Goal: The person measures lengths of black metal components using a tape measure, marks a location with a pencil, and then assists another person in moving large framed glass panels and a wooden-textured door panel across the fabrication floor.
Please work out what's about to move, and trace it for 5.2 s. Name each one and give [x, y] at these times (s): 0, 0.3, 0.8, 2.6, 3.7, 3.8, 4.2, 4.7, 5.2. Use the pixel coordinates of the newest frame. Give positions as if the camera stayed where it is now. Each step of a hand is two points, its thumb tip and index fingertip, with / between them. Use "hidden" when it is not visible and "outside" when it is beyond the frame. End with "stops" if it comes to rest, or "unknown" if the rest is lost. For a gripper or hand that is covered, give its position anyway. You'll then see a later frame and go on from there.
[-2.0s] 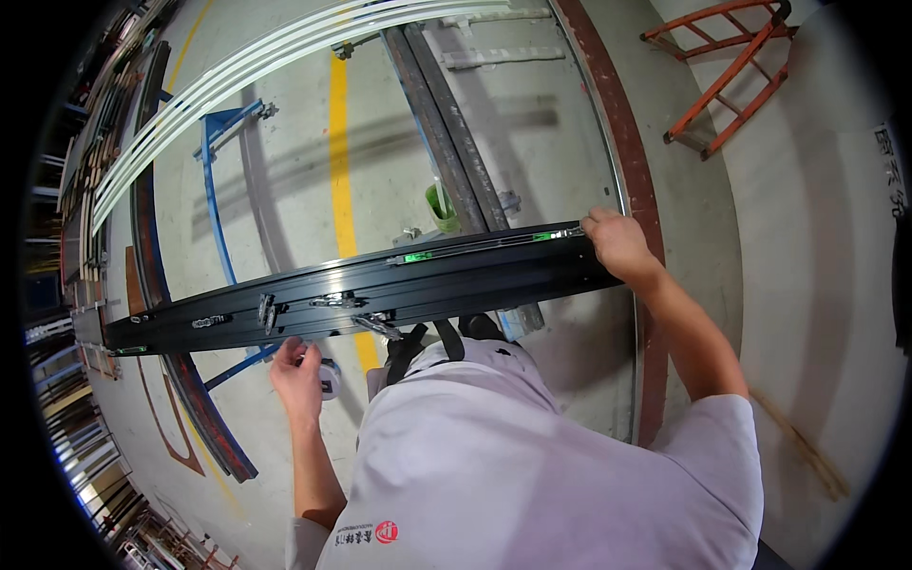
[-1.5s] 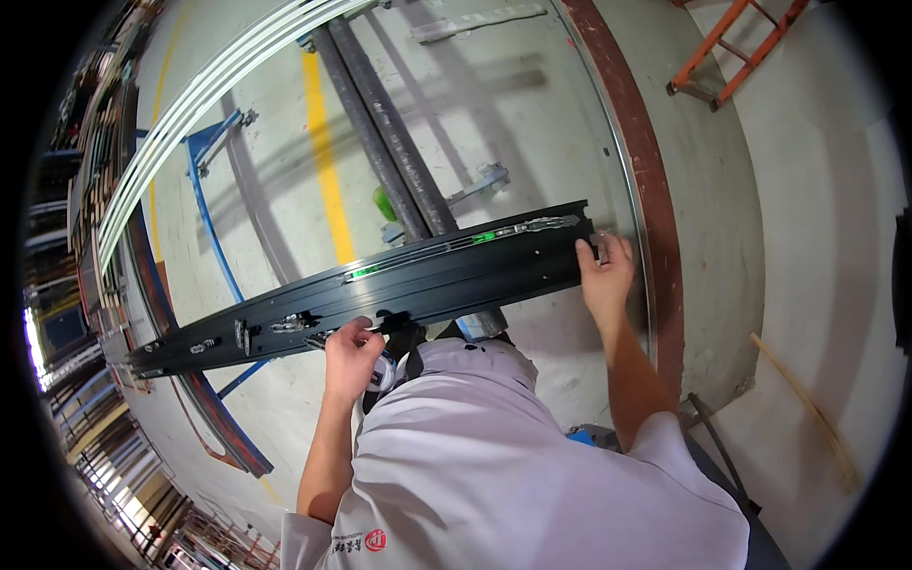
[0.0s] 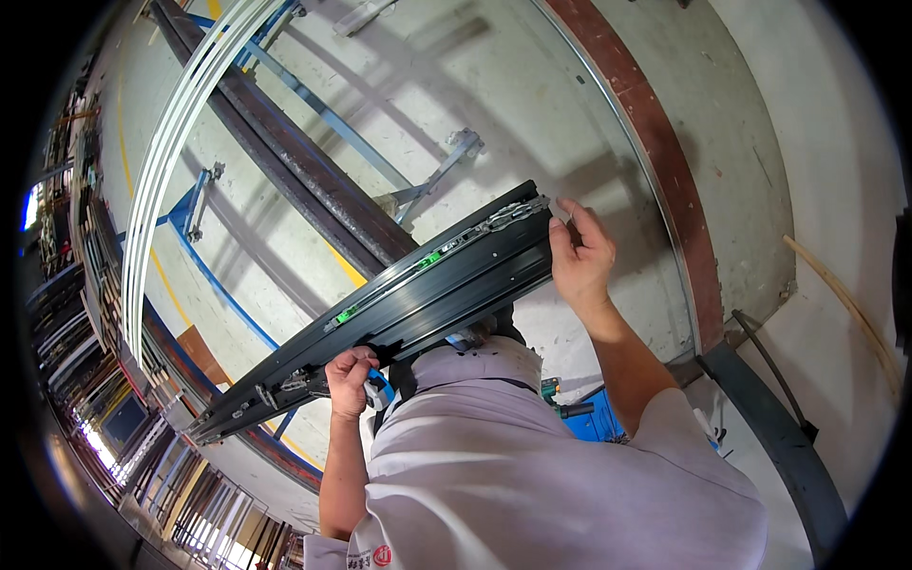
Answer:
blue and grey tape measure: [376, 389] [377, 390] [386, 391] [345, 488] [346, 538] [345, 536] [326, 540] [300, 533] [282, 530]
small silver metal fitting: hidden hidden hidden [260, 396] [330, 533] [327, 535] [311, 537] [287, 528] [270, 526]
thin metal hex key: hidden hidden hidden hidden hidden hidden [309, 543] [291, 539] [274, 535]
left hand: [365, 362]/[372, 364] [365, 362]/[372, 364] [374, 364]/[380, 363] [332, 479]/[331, 475] [331, 532]/[331, 527] [331, 532]/[332, 527] [315, 535]/[316, 533] [289, 527]/[293, 526] [271, 523]/[275, 523]
right hand: [557, 223]/[561, 208] [551, 226]/[553, 205] [539, 225]/[537, 192] [260, 395]/[257, 392] [314, 532]/[315, 530] [315, 539]/[315, 537] [310, 541]/[308, 542] [287, 531]/[284, 531] [272, 531]/[270, 530]

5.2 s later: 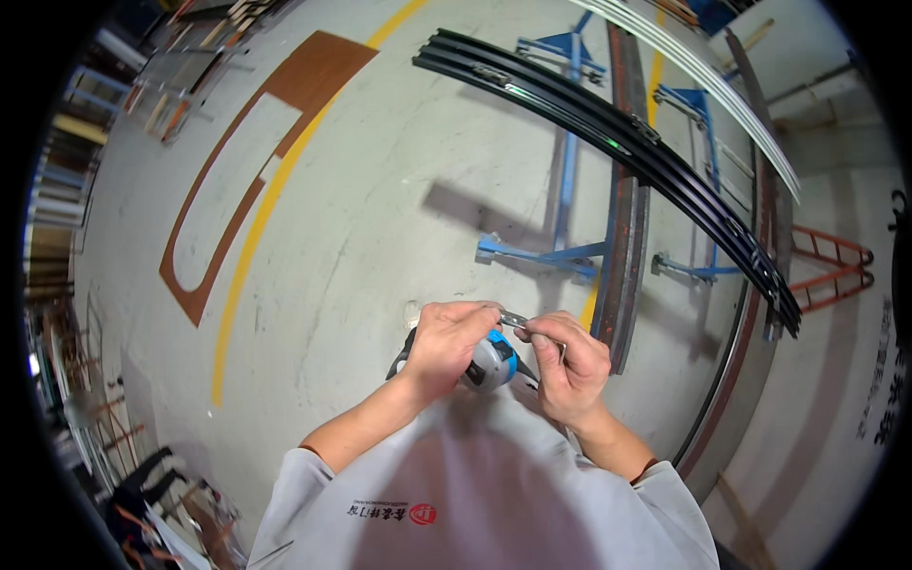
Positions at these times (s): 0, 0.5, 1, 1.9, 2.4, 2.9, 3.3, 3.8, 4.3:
blue and grey tape measure: [492, 362] [448, 349] [460, 303] [566, 173] [558, 115] [542, 79] [552, 79] [558, 82] [553, 87]
small silver metal fitting: [512, 319] [478, 306] [488, 258] [590, 130] [583, 77] [561, 47] stops
thin metal hex key: [561, 352] [496, 358] [504, 275] [620, 127] [600, 60] [580, 38] [575, 25] stops
left hand: [493, 314]/[507, 326] [465, 299]/[477, 311] [477, 253]/[490, 266] [572, 140]/[578, 150] [576, 88]/[581, 102] [553, 51]/[557, 63] [552, 51]/[557, 63] [563, 54]/[565, 64] [559, 59]/[561, 68]
right hand: [535, 336]/[534, 327] [491, 333]/[495, 322] [494, 265]/[496, 251] [613, 125]/[611, 111] [592, 61]/[590, 50] [565, 39]/[569, 36] [567, 24]/[564, 19] [578, 32]/[577, 23] [572, 30]/[568, 27]

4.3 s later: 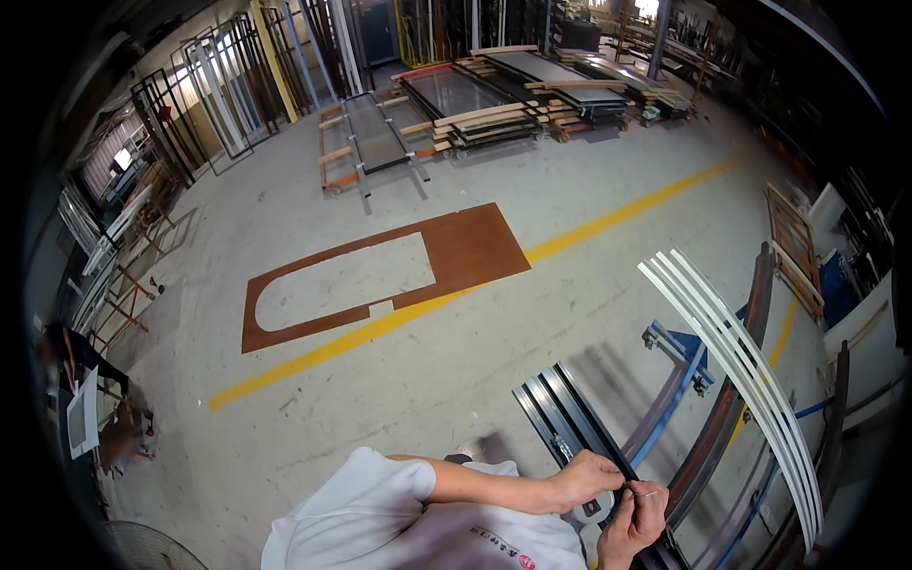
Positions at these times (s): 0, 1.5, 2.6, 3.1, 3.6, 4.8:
blue and grey tape measure: [593, 506] [577, 494] [571, 494] [570, 494] [564, 493] [520, 459]
small silver metal fitting: [627, 483] [606, 474] [601, 469] [600, 468] [593, 465] hidden
thin metal hex key: [646, 494] [623, 501] [617, 489] [609, 485] [597, 494] hidden
left hand: [622, 480]/[616, 489] [594, 467]/[606, 476] [592, 467]/[604, 474] [593, 467]/[606, 474] [585, 467]/[597, 474] [532, 428]/[533, 435]
right hand: [633, 495]/[633, 489] [615, 494]/[626, 493] [610, 483]/[619, 479] [613, 483]/[621, 479] [606, 481]/[612, 478] [596, 478]/[602, 469]

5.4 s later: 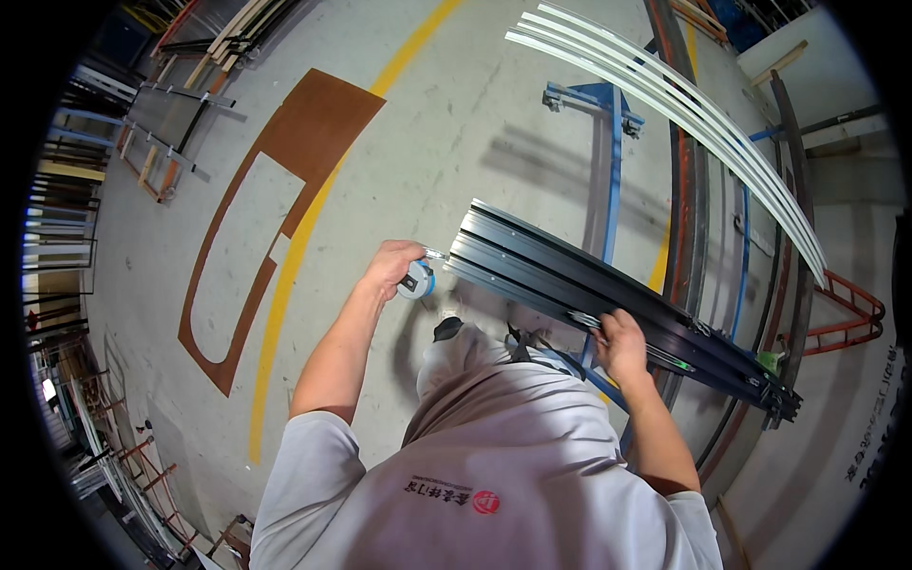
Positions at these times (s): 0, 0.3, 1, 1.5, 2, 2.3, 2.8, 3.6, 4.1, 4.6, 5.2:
blue and grey tape measure: [416, 279] [418, 281] [427, 292] [421, 295] [425, 315] [462, 331] [521, 342] [640, 339] stops
small silver metal fitting: [435, 255] [440, 257] [458, 266] [479, 271] [521, 290] [531, 295] [547, 302] [547, 302] [547, 302] [546, 300] [521, 291]
long soft-close damper with green clips: [638, 345] [668, 360] [672, 358] [688, 363] stops
left hand: [422, 252]/[427, 259] [429, 253]/[431, 263] [442, 259]/[449, 265] [428, 259]/[439, 256] [424, 279]/[436, 276] [459, 295]/[470, 288] [514, 339]/[519, 335] [440, 240]/[439, 240] [441, 243]/[435, 244] [536, 318]/[531, 306] [504, 304]/[499, 295]
right hand: [598, 334]/[603, 325] [632, 352]/[637, 339] [626, 341]/[631, 327] [518, 319]/[503, 290] [545, 319]/[538, 308] [538, 323]/[536, 320] [540, 331]/[525, 323] [618, 328]/[628, 327] stops

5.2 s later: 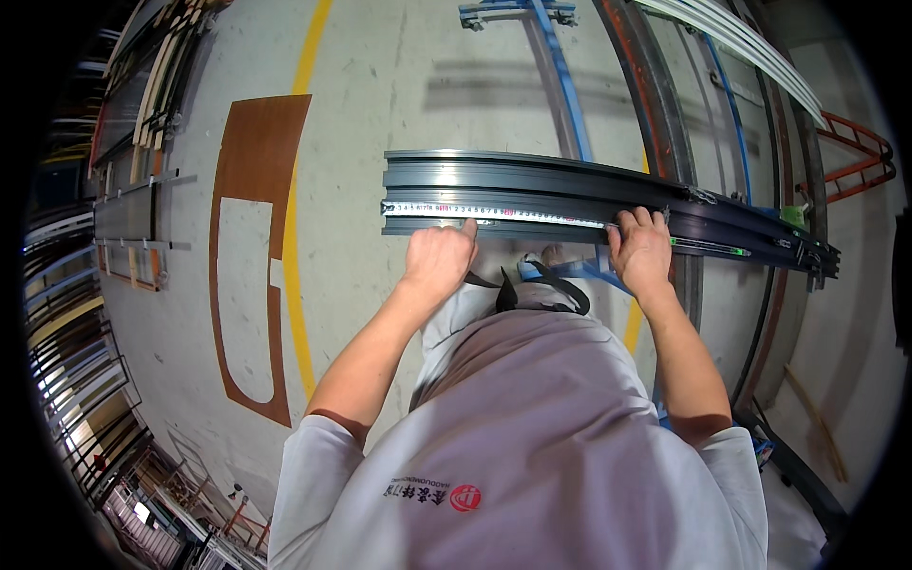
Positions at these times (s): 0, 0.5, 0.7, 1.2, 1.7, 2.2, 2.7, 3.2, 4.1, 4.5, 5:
blue and grey tape measure: [640, 231] [641, 232] [641, 233] [640, 234] [640, 235] [640, 235] [641, 236] [641, 235] [623, 201] stops
right hand: [613, 230]/[621, 222] [617, 233]/[624, 222] [617, 233]/[624, 222] [617, 234]/[623, 222] [617, 235]/[623, 222] [616, 234]/[622, 224] [616, 235]/[623, 223] [616, 234]/[623, 223] [601, 199]/[603, 171] [609, 195]/[609, 173] [525, 209]/[518, 210]

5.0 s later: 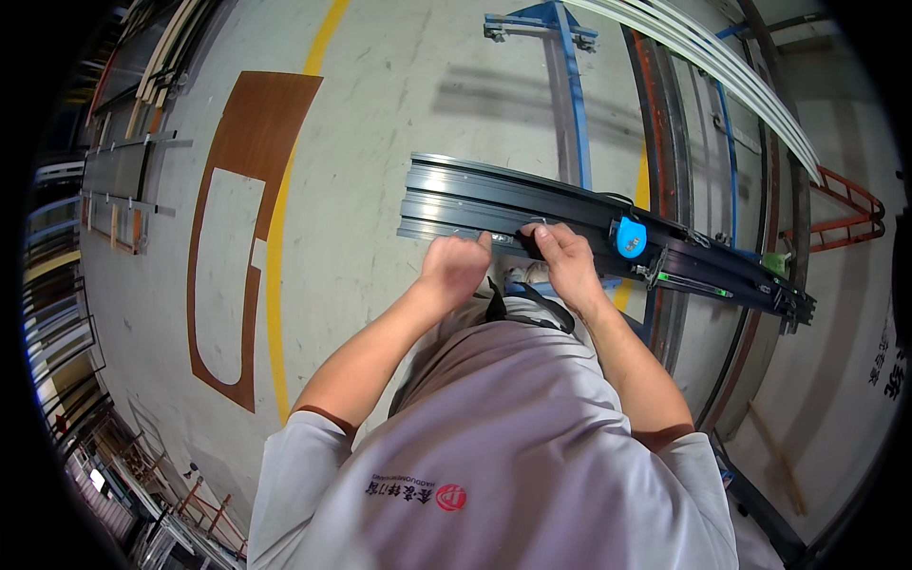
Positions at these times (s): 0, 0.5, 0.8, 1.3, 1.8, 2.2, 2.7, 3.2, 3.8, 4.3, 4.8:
thin metal hex key: [542, 222] [520, 240] [521, 240] [515, 242] [514, 245] [513, 247] [511, 250] [504, 238] hidden hidden hidden
left hand: [479, 254]/[476, 245] [484, 255]/[482, 241] [485, 255]/[483, 239] [486, 254]/[484, 239] [489, 260]/[484, 254] [487, 254]/[483, 244] [474, 262]/[478, 245] [476, 259]/[476, 245] [468, 253]/[463, 244] [454, 254]/[445, 255] [479, 252]/[475, 246]
right hand: [537, 231]/[529, 231] [526, 238]/[523, 238] [521, 241]/[521, 237] [514, 244]/[513, 239] [512, 250]/[509, 246] [516, 251]/[509, 230] [515, 268]/[511, 237] [507, 233]/[502, 244] [488, 234]/[486, 235] [476, 225]/[481, 230] [496, 228]/[500, 237]

